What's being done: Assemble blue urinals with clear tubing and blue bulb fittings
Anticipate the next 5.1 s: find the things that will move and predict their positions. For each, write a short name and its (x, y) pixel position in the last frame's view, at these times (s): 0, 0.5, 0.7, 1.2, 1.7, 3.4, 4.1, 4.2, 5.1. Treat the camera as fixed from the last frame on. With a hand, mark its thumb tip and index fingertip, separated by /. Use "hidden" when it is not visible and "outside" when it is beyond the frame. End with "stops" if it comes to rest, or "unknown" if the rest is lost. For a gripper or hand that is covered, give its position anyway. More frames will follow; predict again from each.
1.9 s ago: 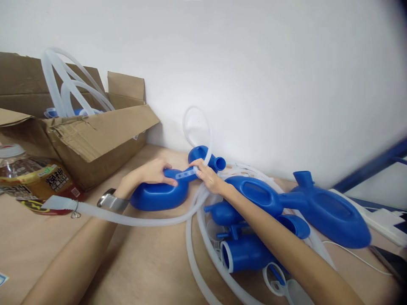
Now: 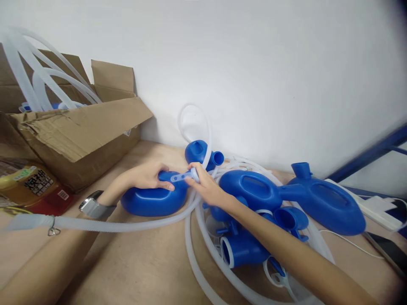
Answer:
clear tube with connector cap: (192, 206) (194, 205) (195, 207) (193, 207) (195, 206) (208, 203) (346, 198) (372, 200) (280, 173)
left hand: (175, 189)/(167, 181) (178, 176)/(170, 181) stops
right hand: (185, 177)/(186, 170) (181, 174)/(188, 171) (184, 174)/(189, 170) (184, 174)/(188, 172) (181, 173)/(188, 172) (221, 249)/(209, 211) (316, 200)/(321, 180) (343, 194)/(360, 180) (299, 181)/(283, 171)

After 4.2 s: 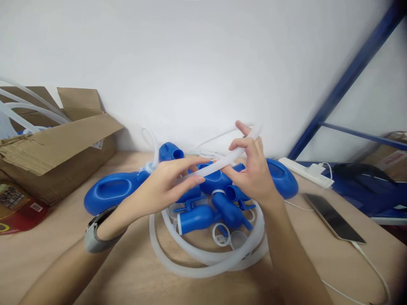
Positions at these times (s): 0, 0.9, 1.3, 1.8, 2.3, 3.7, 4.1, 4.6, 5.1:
clear tube with connector cap: (228, 158) (211, 156) (214, 159) (215, 160) (218, 157) (232, 159) (235, 162) (235, 162) (242, 149)
blue bulb fitting with handle: (189, 194) (187, 193) (194, 192) (167, 149) (172, 161) (206, 193) (205, 188) (199, 179) (191, 170)
left hand: (204, 178)/(213, 162) (182, 188)/(186, 178) (186, 201)/(201, 176) (166, 159)/(149, 131) (172, 174)/(157, 149) (200, 195)/(218, 175) (201, 194)/(215, 172) (197, 186)/(213, 165) (192, 179)/(201, 150)
right hand: (220, 159)/(227, 148) (219, 159)/(215, 154) (219, 160)/(217, 161) (217, 162)/(214, 162) (224, 158)/(218, 158) (231, 155)/(242, 178) (231, 152)/(243, 175) (235, 144)/(231, 162) (233, 141)/(222, 168)

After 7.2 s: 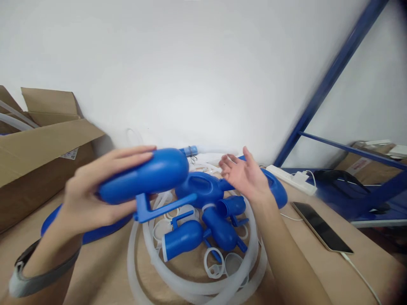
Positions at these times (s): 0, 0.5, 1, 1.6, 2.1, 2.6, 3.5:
clear tube with connector cap: (219, 153) (227, 145) (249, 140) (184, 165) (132, 152) (137, 147) (133, 145)
blue bulb fitting with handle: (145, 176) hidden hidden (176, 192) (269, 174) (232, 178) (207, 181)
white plastic ring: hidden (170, 212) (170, 212) (170, 212) (170, 212) (173, 201) (180, 174)
right hand: (237, 147)/(229, 155) (220, 123)/(220, 121) (236, 126)/(241, 113) (196, 214)/(194, 158) (253, 191)/(265, 143) (226, 195)/(224, 157) (200, 190)/(202, 164)

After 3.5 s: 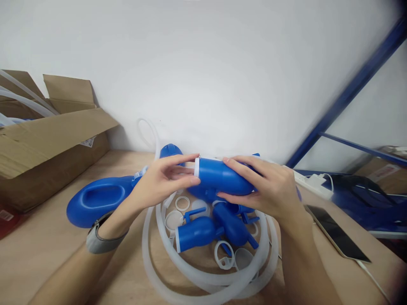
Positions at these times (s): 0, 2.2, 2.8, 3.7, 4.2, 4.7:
blue bulb fitting with handle: (228, 177) (270, 178) (223, 183) (228, 204) (202, 191) (196, 190)
white plastic ring: (197, 168) (243, 178) (197, 174) hidden hidden hidden
translucent lid with strap: (174, 221) (183, 182) (192, 175) (207, 190) (211, 188) (206, 179)
left hand: (201, 181)/(202, 155) (181, 184)/(181, 184) (199, 183)/(199, 146) (213, 226)/(234, 178) (205, 196)/(223, 176) (202, 184)/(211, 183)
right hand: (219, 185)/(224, 160) (253, 195)/(279, 148) (220, 192)/(211, 162) (220, 198)/(209, 181) unknown

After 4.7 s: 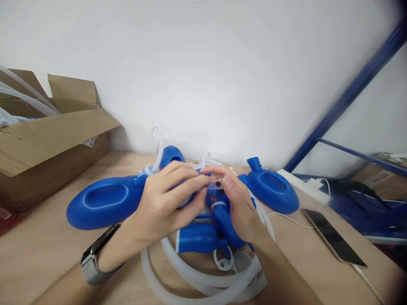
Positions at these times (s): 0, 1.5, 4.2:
clear tube with connector cap: (160, 138) (161, 137) (148, 94)
blue bulb fitting with handle: (198, 191) (206, 206) (33, 146)
translucent lid with strap: (209, 180) (207, 194) (14, 170)
left hand: (204, 186)/(213, 185) (204, 191)/(211, 194) (49, 185)/(65, 177)
right hand: (222, 178)/(200, 172) (216, 196)/(216, 185) (178, 225)/(171, 199)

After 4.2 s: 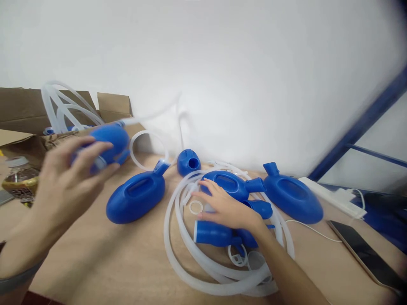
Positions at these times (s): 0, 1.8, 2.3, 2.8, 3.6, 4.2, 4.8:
blue urinal bottle: (136, 196) (136, 196) (136, 196) (136, 184) (142, 183) (149, 179) (149, 179)
clear tube with connector cap: (175, 106) (155, 114) (153, 116) (162, 116) (172, 139) (177, 140) (177, 140)
blue bulb fitting with handle: (105, 146) (104, 193) (92, 191) (85, 193) (126, 161) (129, 154) (129, 154)
translucent lid with strap: (95, 161) hidden hidden (58, 209) (119, 167) (117, 158) (117, 158)
right hand: (197, 217)/(190, 195) (193, 224)/(184, 203) (158, 198)/(154, 179) (142, 172)/(143, 164) (151, 202)/(149, 188) (230, 207)/(226, 190) (227, 208)/(225, 194)

